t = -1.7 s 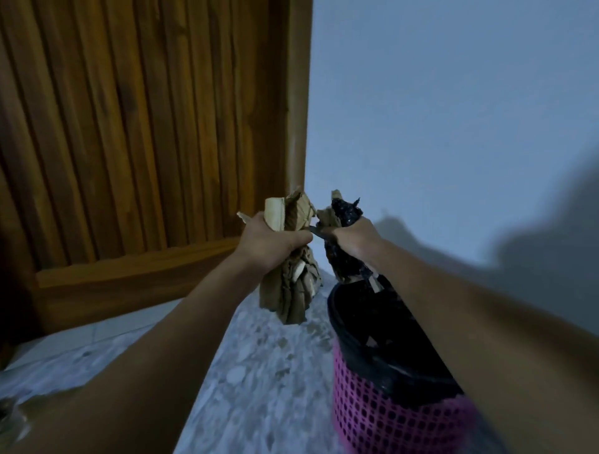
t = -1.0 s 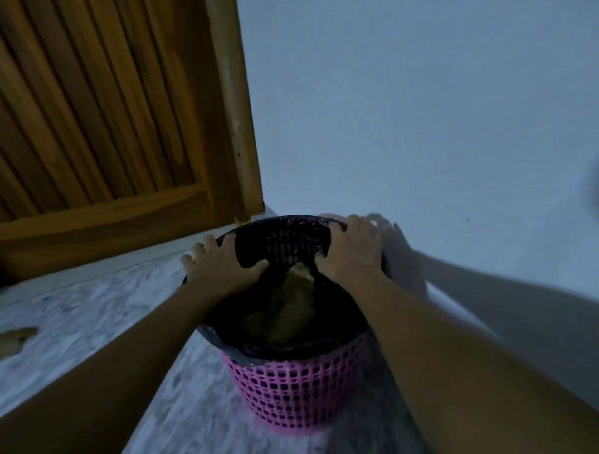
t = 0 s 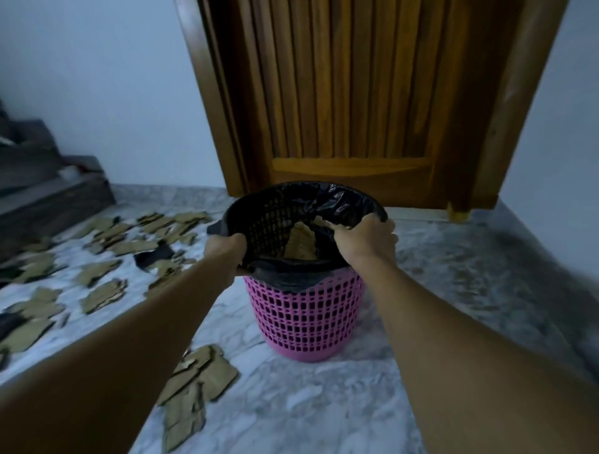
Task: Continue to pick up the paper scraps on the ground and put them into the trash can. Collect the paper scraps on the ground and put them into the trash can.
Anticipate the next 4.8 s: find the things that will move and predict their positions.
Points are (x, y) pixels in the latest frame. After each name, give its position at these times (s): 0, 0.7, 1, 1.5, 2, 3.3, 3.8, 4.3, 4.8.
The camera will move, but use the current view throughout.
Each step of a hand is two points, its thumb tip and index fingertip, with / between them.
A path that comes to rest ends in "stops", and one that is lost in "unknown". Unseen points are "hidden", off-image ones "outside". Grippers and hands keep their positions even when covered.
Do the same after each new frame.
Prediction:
pink trash can with black liner: (301, 271) (286, 270) stops
bunch of ragged cardboard scraps: hidden hidden (68, 392) (68, 392) (68, 392) (77, 381) (85, 372) (122, 379) (165, 378)
stack of corrugated cardboard scraps: (192, 393) (192, 393) (193, 380) (209, 367) (220, 385) (172, 354) (179, 354) (170, 351) (192, 320)
left hand: (239, 245)/(236, 241) (142, 321)/(145, 328) (140, 407)/(117, 406) outside (98, 429)/(67, 435) (105, 385)/(68, 392) (76, 384)/(74, 381) (126, 378)/(107, 382) (175, 404)/(152, 379)
right hand: (339, 223)/(364, 221) (182, 331)/(181, 325) (153, 400)/(192, 367) (186, 394)/(194, 367) (192, 383)/(225, 362) (142, 363)/(180, 338) (174, 349)/(187, 340) (145, 366)/(175, 346) (185, 320)/(188, 322)

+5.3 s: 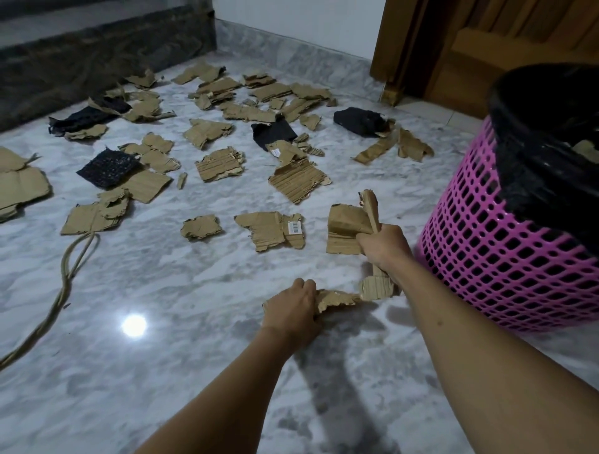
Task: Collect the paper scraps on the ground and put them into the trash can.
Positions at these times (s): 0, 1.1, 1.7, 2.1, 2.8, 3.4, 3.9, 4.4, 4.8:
bunch of ragged cardboard scraps: (323, 301) (218, 215) (221, 218) (238, 162) (304, 169) (301, 153) (299, 142) (295, 148) (295, 149)
stack of corrugated cardboard scraps: (363, 239) (261, 221) (288, 209) (318, 167) (372, 141) (360, 154) (369, 140) (354, 154) (354, 106)
cardboard scrap with barcode label: (272, 229) (262, 244) (281, 220) (310, 176) hidden hidden hidden hidden hidden
crumpled black plastic scrap: (361, 121) (361, 121) (361, 121) (361, 121) (361, 121) (361, 121) (361, 121) (361, 121) (340, 121)
taped brown cardboard scraps: (398, 146) (398, 146) (398, 146) (398, 146) (398, 146) (397, 141) (370, 154) (345, 165) hidden
left hand: (319, 312)/(310, 292) (225, 222)/(204, 231) (224, 225)/(211, 225) (247, 181)/(235, 176) (308, 180)/(292, 174) (300, 163)/(286, 141) (298, 151)/(286, 144) (297, 159)/(285, 148) (299, 158)/(277, 138)
right hand: (360, 238)/(361, 239) (253, 232)/(272, 203) (274, 208)/(295, 207) (307, 163)/(322, 167) (362, 131)/(389, 134) (350, 148)/(363, 150) (359, 136)/(381, 129) (342, 150)/(354, 148) (346, 101)/(362, 98)

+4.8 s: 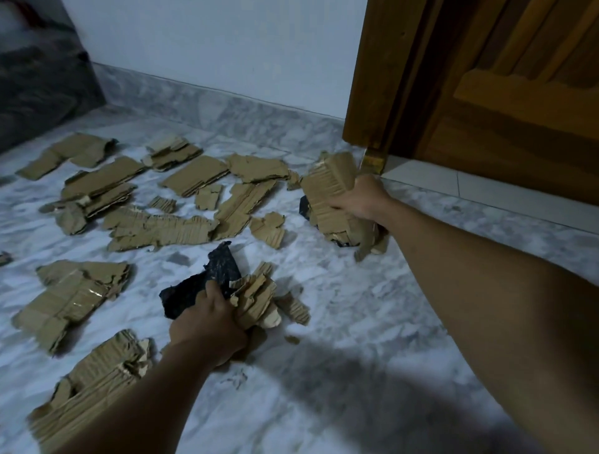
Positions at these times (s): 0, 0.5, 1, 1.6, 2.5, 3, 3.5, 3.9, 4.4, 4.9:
bunch of ragged cardboard scraps: (251, 301) (251, 300) (224, 285) (192, 295) (173, 287) (218, 259) outside hidden hidden hidden
stack of corrugated cardboard scraps: (337, 201) (343, 236) (326, 267) (301, 324) (273, 294) (316, 260) outside hidden outside outside
left hand: (263, 325)/(215, 282) (256, 320)/(220, 303) (239, 320)/(203, 296) (198, 338)/(166, 310) (173, 325)/(142, 303) (225, 305)/(196, 277) unknown
right hand: (325, 199)/(345, 184) (327, 230)/(355, 212) (303, 272)/(323, 257) (266, 325)/(294, 307) (243, 292)/(263, 279) (291, 247)/(314, 244) unknown

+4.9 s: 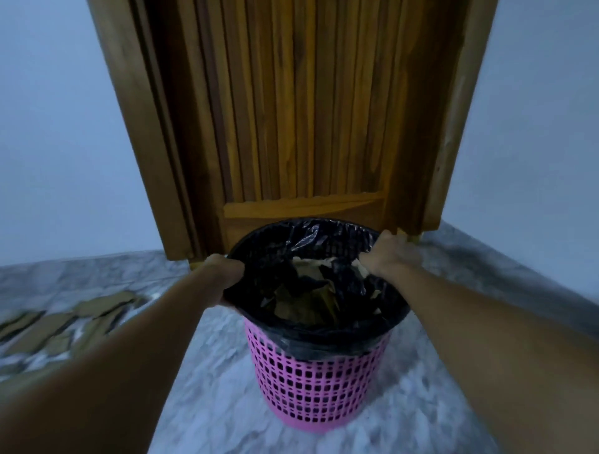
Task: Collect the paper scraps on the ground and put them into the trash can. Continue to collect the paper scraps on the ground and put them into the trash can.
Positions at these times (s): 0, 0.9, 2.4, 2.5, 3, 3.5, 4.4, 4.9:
pink trash can with black liner: (316, 318) (89, 399) stops
left hand: (240, 276)/(244, 278) (132, 280)/(132, 293) outside outside outside outside outside outside
right hand: (359, 255)/(383, 246) (176, 284)/(185, 266) outside outside outside outside outside outside

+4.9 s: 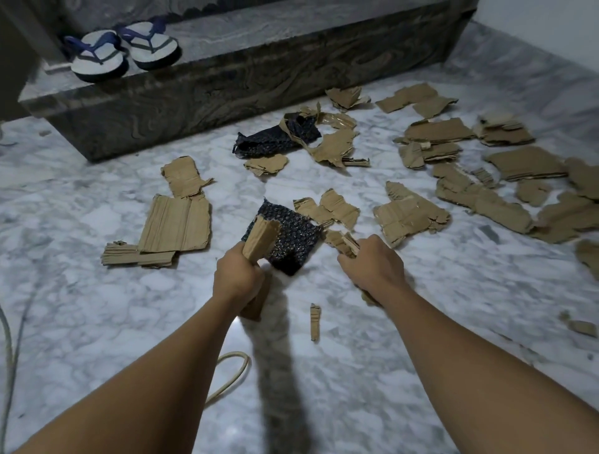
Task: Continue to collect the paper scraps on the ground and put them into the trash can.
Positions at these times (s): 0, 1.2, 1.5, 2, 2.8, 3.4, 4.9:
bunch of folded cardboard scraps: (257, 253) (292, 231) (287, 224) (295, 277) (309, 296) (329, 295) (445, 302)
bunch of torn cardboard scraps: (348, 247) (303, 207) (331, 205) (327, 260) (407, 287) (415, 325) (577, 342)
black bubble wrap scrap: (288, 236) (272, 218) (303, 216) (310, 252) (321, 315) (346, 314) (475, 321)
jagged cardboard scraps: (328, 210) (325, 252) (340, 243) (347, 299) (421, 337) (427, 378) (579, 385)
left hand: (252, 265)/(256, 252) (301, 247)/(281, 227) (292, 237)/(283, 226) (329, 304)/(283, 280) (297, 313)/(290, 301) (329, 319)/(316, 299) (437, 322)/(429, 299)
right hand: (340, 253)/(356, 257) (304, 218)/(309, 201) (315, 204)/(330, 202) (324, 258)/(323, 256) (386, 279)/(406, 280) (400, 316)/(416, 321) (553, 312)/(570, 327)

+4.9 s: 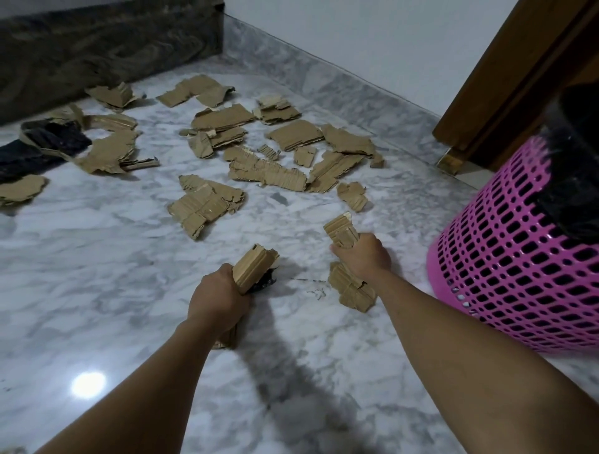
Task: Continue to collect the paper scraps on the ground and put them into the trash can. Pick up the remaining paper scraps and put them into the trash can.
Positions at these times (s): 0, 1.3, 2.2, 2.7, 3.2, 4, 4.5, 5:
bunch of folded cardboard scraps: (250, 271) outside hidden hidden hidden hidden hidden hidden
bunch of torn cardboard scraps: (349, 260) outside outside hidden hidden hidden hidden hidden
black bubble wrap scrap: (264, 279) outside hidden hidden hidden hidden hidden hidden
long ragged cardboard scrap: (266, 171) (266, 171) (266, 171) (266, 171) (276, 174) (270, 147) (253, 160) (257, 167)
oblong cardboard scrap: (332, 170) (332, 170) (332, 170) (332, 170) (327, 170) (323, 177) (357, 147) (342, 186)
small torn cardboard scrap: (353, 196) (353, 196) (353, 196) (353, 196) (353, 196) (353, 196) (353, 196) (366, 172)
left hand: (247, 293)/(238, 275) outside (530, 24)/(524, 42) (319, 134)/(306, 124) (284, 196)/(276, 164) (272, 156)/(263, 151) (262, 173)/(239, 163) (259, 185)/(237, 165)
right hand: (329, 245)/(343, 251) outside outside (364, 139)/(372, 144) (320, 184)/(333, 151) (319, 182)/(332, 167) (356, 157)/(361, 156) (343, 197)/(349, 191)

